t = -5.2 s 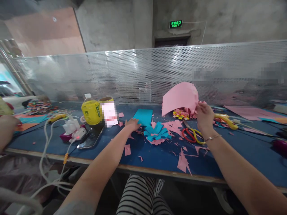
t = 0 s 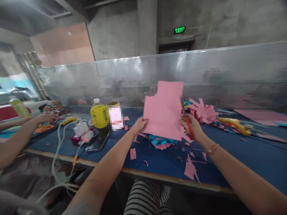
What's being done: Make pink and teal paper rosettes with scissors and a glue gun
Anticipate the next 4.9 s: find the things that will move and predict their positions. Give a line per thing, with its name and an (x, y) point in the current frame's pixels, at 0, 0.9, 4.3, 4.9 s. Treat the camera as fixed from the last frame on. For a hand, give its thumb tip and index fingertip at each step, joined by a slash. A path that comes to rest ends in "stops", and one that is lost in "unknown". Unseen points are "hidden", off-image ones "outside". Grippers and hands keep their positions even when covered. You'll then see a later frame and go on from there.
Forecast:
notched pink paper sheet: (164, 112) (147, 101) (149, 99) (147, 97)
left hand: (151, 119)/(150, 120) (141, 114)/(141, 111) (150, 117)/(150, 114) (152, 120)/(151, 118)

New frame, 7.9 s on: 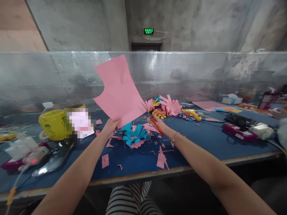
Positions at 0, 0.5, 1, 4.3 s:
notched pink paper sheet: (119, 93) (117, 91) (119, 91) (130, 98)

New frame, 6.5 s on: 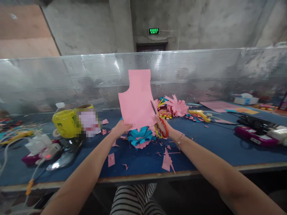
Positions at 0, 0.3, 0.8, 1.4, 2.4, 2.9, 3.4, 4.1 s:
notched pink paper sheet: hidden (138, 104) (123, 97) (113, 98) (126, 95) (140, 103) (143, 102) (146, 106)
right hand: (154, 115)/(156, 123) (152, 119)/(156, 122) (151, 122)/(154, 125) (151, 121)/(153, 124) (151, 121)/(153, 125) (155, 116)/(158, 123) (157, 113)/(153, 119) (157, 113)/(153, 117)

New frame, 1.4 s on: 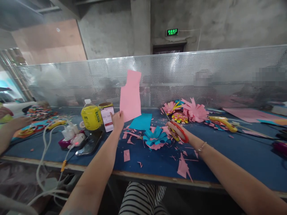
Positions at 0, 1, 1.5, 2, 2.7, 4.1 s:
notched pink paper sheet: (131, 97) (143, 95) (156, 104) (159, 103) (162, 107) (166, 113)
red and yellow scissors: (176, 130) (174, 128) (178, 126) (179, 125) (181, 125) (184, 124)
left hand: (122, 111)/(124, 116) (135, 112)/(136, 111) (145, 117)/(145, 120) (147, 118)/(148, 119) (148, 119)/(149, 119) (151, 122)/(151, 124)
right hand: (167, 122)/(169, 126) (167, 122)/(169, 127) (172, 118)/(174, 125) (174, 116)/(169, 121) (174, 115)/(169, 119) (178, 114)/(172, 116)

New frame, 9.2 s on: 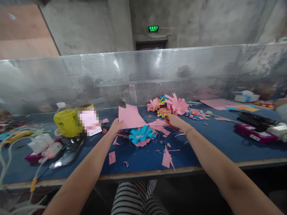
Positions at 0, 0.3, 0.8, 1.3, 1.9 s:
notched pink paper sheet: (130, 117) (125, 118) (126, 119) (127, 120) (121, 120)
red and yellow scissors: (168, 121) (168, 121) (168, 121) (168, 121) (154, 124)
left hand: (124, 121)/(124, 121) (119, 121)/(118, 118) unknown
right hand: (165, 122)/(165, 118) (165, 124)/(165, 120) (167, 121)/(166, 120) (166, 120)/(164, 118) (148, 127)/(149, 117)

